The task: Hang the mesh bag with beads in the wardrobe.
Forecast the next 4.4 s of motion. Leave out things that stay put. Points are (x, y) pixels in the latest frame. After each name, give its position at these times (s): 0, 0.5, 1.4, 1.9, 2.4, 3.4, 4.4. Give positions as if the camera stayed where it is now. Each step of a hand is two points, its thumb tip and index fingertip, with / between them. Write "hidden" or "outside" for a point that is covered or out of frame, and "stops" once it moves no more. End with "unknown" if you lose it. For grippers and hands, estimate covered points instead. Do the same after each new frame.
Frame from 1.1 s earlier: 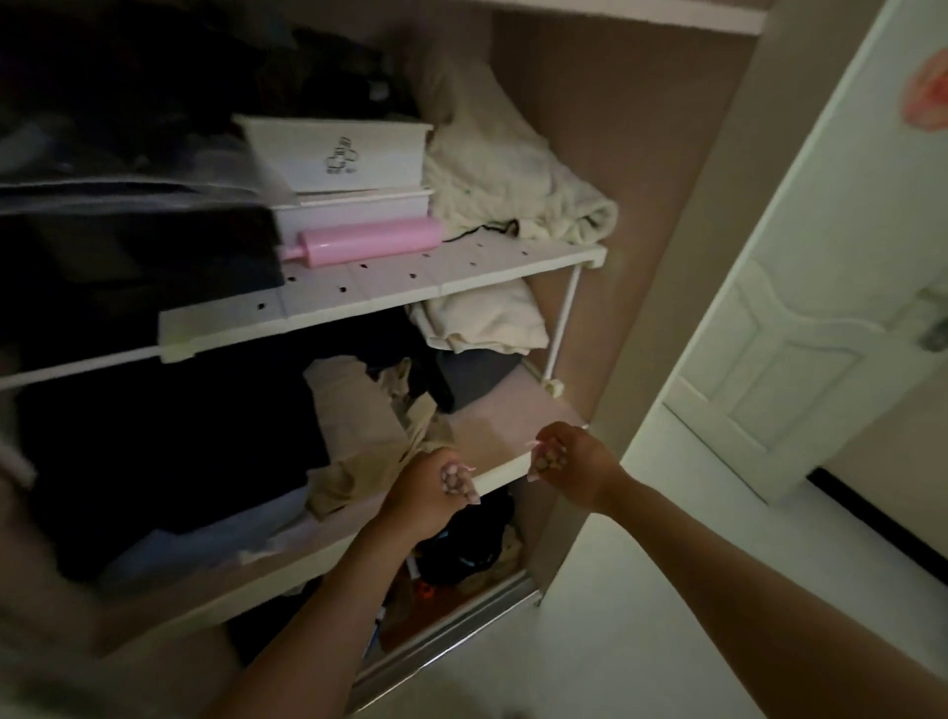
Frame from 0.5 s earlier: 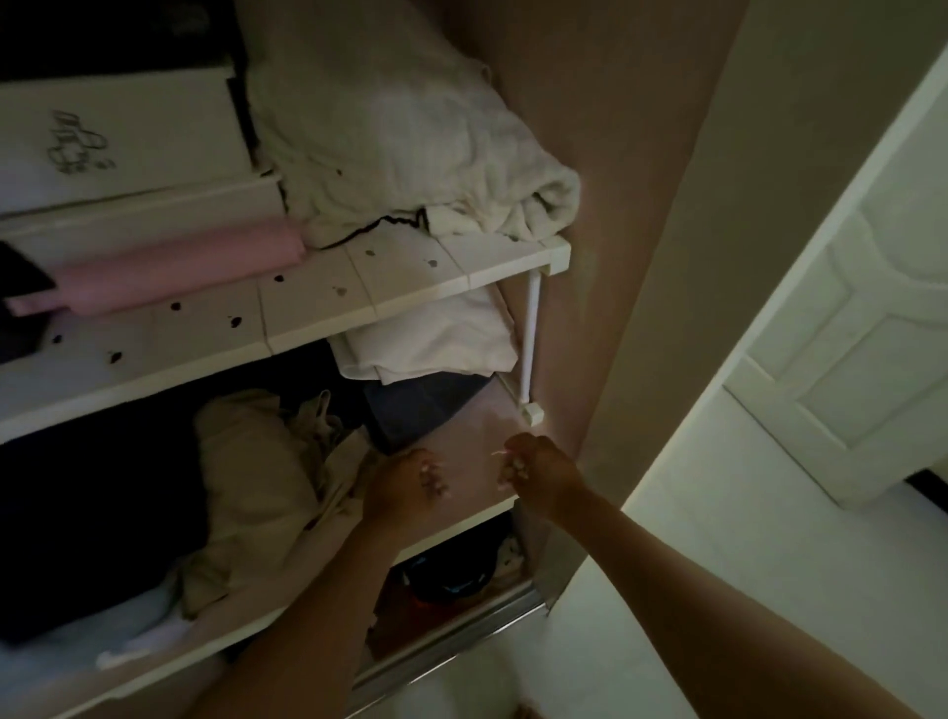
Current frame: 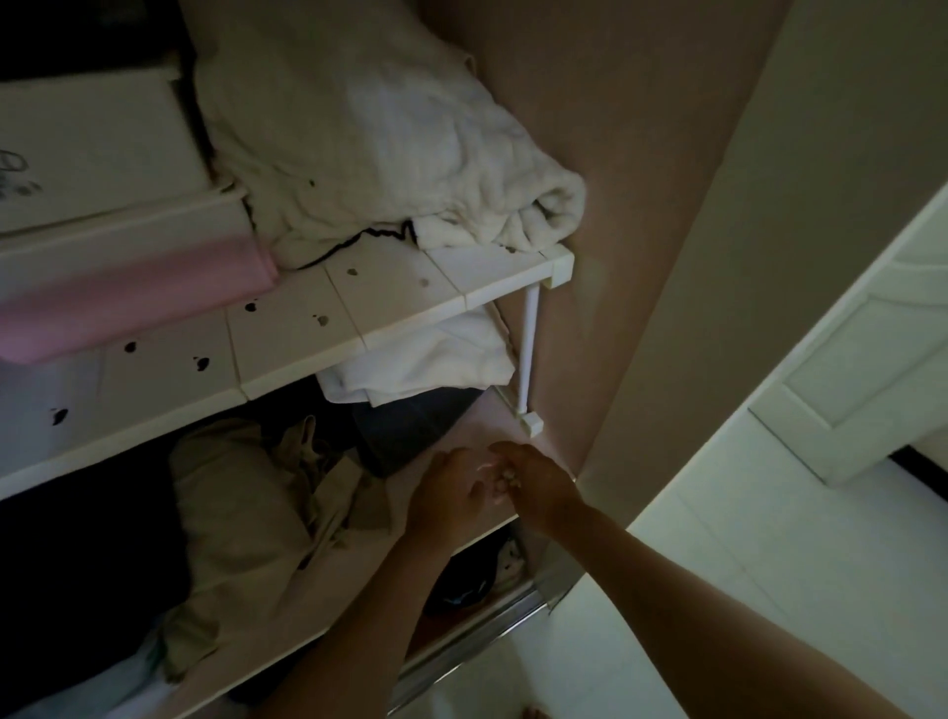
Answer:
pink mesh bag of beads: (502, 479) (517, 474) (541, 457) (541, 456) (541, 456) hidden hidden
left hand: (478, 479)/(475, 461) (514, 479)/(513, 472) (532, 458)/(537, 450) (421, 484)/(423, 476) (436, 498)/(432, 493) unknown
right hand: (512, 480)/(492, 449) (543, 499)/(541, 467) (538, 481)/(542, 467) unknown

